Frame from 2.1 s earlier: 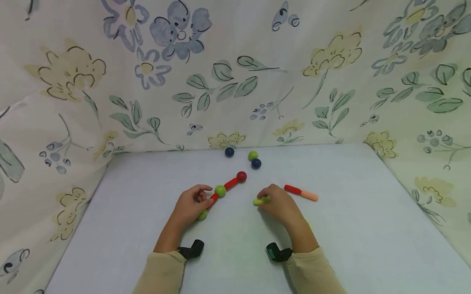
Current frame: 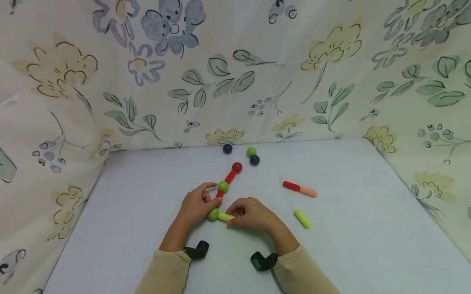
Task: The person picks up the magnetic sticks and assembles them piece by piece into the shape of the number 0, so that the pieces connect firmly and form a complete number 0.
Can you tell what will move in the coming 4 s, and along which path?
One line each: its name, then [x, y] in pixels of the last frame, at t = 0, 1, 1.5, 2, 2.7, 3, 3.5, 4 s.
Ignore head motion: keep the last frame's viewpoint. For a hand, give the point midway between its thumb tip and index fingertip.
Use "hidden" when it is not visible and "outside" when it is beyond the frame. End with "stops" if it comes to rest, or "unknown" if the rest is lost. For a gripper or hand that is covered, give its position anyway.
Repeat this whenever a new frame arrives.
dark blue magnetic ball: [255, 160] [255, 160] [255, 160] [255, 160] [244, 188] [243, 215] [239, 224] [241, 223]
right hand: [226, 221] [231, 197] [231, 197] [251, 164] [239, 191] [237, 216] [235, 227] [236, 227]

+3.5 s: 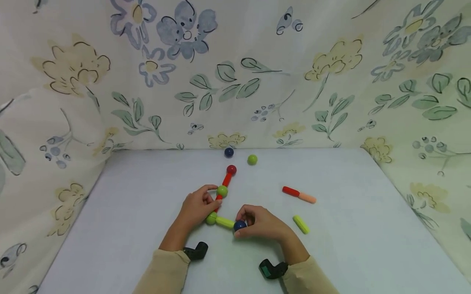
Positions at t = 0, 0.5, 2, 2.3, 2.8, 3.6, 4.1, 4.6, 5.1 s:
green magnetic ball: [252, 159] [252, 159] [252, 159] [252, 161] [250, 171] [271, 194] stops
yellow-green magnetic stick: [301, 225] [301, 225] hidden hidden hidden hidden [301, 223] [249, 208] [245, 212]
right hand: [236, 229] [236, 229] [253, 165] [250, 159] [245, 174] [267, 196] [298, 225] [249, 207] [245, 208]

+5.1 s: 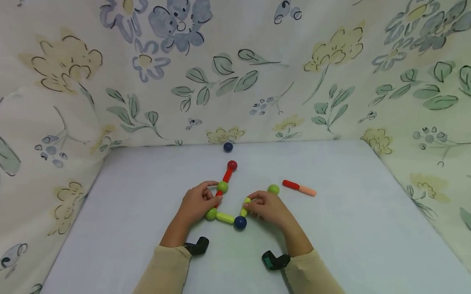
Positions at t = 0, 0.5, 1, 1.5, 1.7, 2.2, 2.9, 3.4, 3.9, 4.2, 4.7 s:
yellow-green magnetic stick: [225, 218] [225, 218] [225, 218] [225, 218] [225, 218] [221, 220] [207, 216] [203, 207] [198, 199] stops
dark blue magnetic ball: [240, 222] [240, 222] [240, 222] [240, 222] [240, 222] [235, 228] [213, 227] [209, 218] [205, 217] stops
green magnetic ball: [274, 189] [275, 189] [253, 200] [252, 197] [254, 201] [252, 202] [241, 212] [235, 210] stops
yellow-green magnetic stick: [245, 207] [245, 209] [245, 209] [245, 211] [246, 211] [244, 214] [227, 219] [221, 216] [217, 216] stops
red magnetic stick: [291, 185] [291, 185] [291, 185] [291, 185] [291, 185] [291, 185] [291, 185] [291, 185] [291, 185] [278, 193] [269, 196]
peach magnetic stick: [308, 191] [308, 191] [308, 191] [308, 191] [308, 191] [308, 191] [308, 191] [308, 191] [308, 191] [297, 184] [283, 191]
left hand: [219, 191] [219, 192] [221, 194] [221, 194] [221, 194] [220, 192] [216, 188] [222, 215] stops
right hand: [245, 204] [269, 185] [247, 203] [245, 210] [246, 208] [247, 206] [237, 213] [233, 212] [281, 180] [272, 192] [273, 192]

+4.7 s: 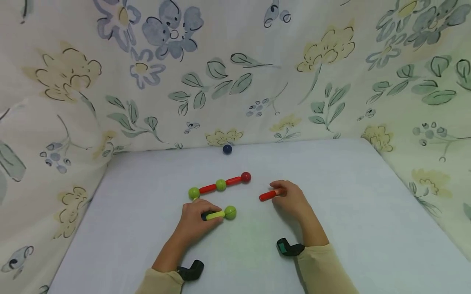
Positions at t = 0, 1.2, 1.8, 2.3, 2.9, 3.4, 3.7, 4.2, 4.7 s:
red magnetic stick: [267, 196] [245, 208] [240, 203] stops
peach magnetic stick: [281, 191] [294, 192] stops
right hand: [271, 192] [249, 208] [249, 205] [251, 200] [253, 196] [250, 187] [233, 163] [216, 161] [216, 160]

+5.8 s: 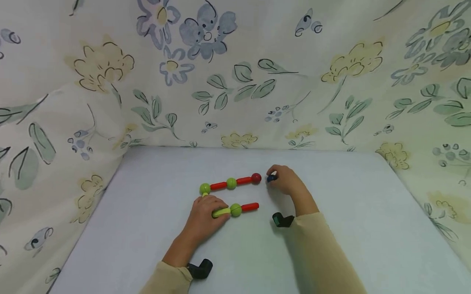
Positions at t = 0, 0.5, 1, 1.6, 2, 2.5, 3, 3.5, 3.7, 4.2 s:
red and green magnetic stick-and-ball chain: [231, 184] [231, 183] [232, 182] [238, 185] [240, 186] [240, 186] [240, 186] [241, 184] [244, 182] [241, 192]
yellow-green magnetic stick: [205, 194] [205, 195] [206, 194] [211, 195] [213, 196] [213, 196] [213, 196] [219, 209] [229, 208] [241, 226]
dark blue magnetic ball: hidden hidden hidden hidden hidden hidden hidden [224, 223] [236, 221] [255, 235]
green magnetic ball: [235, 210] [235, 208] [236, 207] [239, 213] [240, 215] [241, 214] [241, 214] [250, 210] [259, 204] [266, 207]
yellow-green magnetic stick: [222, 212] [222, 210] [221, 210] [224, 214] [226, 216] [227, 216] [227, 216] [236, 216] [248, 213] [261, 219]
red magnetic stick: [250, 207] [250, 205] [249, 203] [253, 209] [255, 213] [256, 211] [256, 211] [262, 204] [269, 196] [270, 195]
peach magnetic stick: [309, 200] [309, 200] [295, 198] [279, 195] [271, 195] [269, 194] [268, 193] [270, 187] [272, 178] [264, 178]
dark blue magnetic ball: [272, 177] [264, 201] [262, 199] [266, 206] [269, 210] [269, 208] [269, 207] [273, 198] [277, 188] [273, 183]
left hand: [229, 213] [228, 211] [228, 210] [232, 215] [233, 218] [234, 217] [235, 216] [230, 208] [224, 198] [234, 209]
right hand: [268, 182] [258, 203] [285, 195] [278, 197] [273, 195] [270, 193] [266, 192] [271, 196] [280, 189] [263, 200]

